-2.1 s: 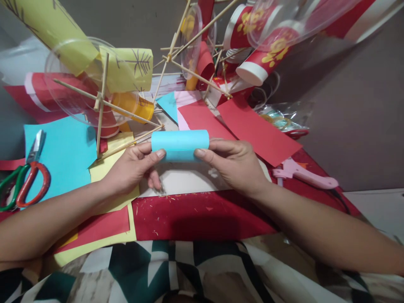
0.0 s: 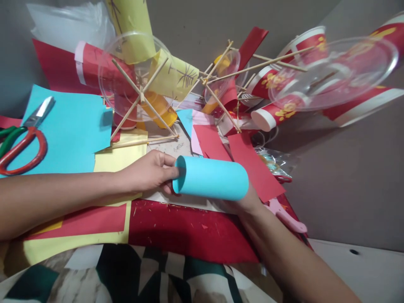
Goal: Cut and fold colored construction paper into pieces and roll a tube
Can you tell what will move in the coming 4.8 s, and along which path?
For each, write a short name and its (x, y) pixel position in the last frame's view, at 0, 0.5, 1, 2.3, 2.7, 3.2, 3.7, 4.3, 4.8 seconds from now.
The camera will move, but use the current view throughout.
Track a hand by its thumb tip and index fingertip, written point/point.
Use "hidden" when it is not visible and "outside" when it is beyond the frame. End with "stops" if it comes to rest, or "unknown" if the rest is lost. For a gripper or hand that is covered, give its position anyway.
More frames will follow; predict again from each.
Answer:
light blue paper tube: (210, 178) (207, 176) (200, 173) (194, 163) (189, 149) (192, 160) (216, 144) (204, 152) (201, 157)
left hand: (196, 178)/(184, 184) (190, 176)/(181, 183) (182, 182)/(180, 188) (181, 175)/(178, 175) (179, 164)/(174, 166) (181, 172)/(174, 178) (180, 150)/(181, 167) (194, 171)/(190, 163) (200, 167)/(188, 173)

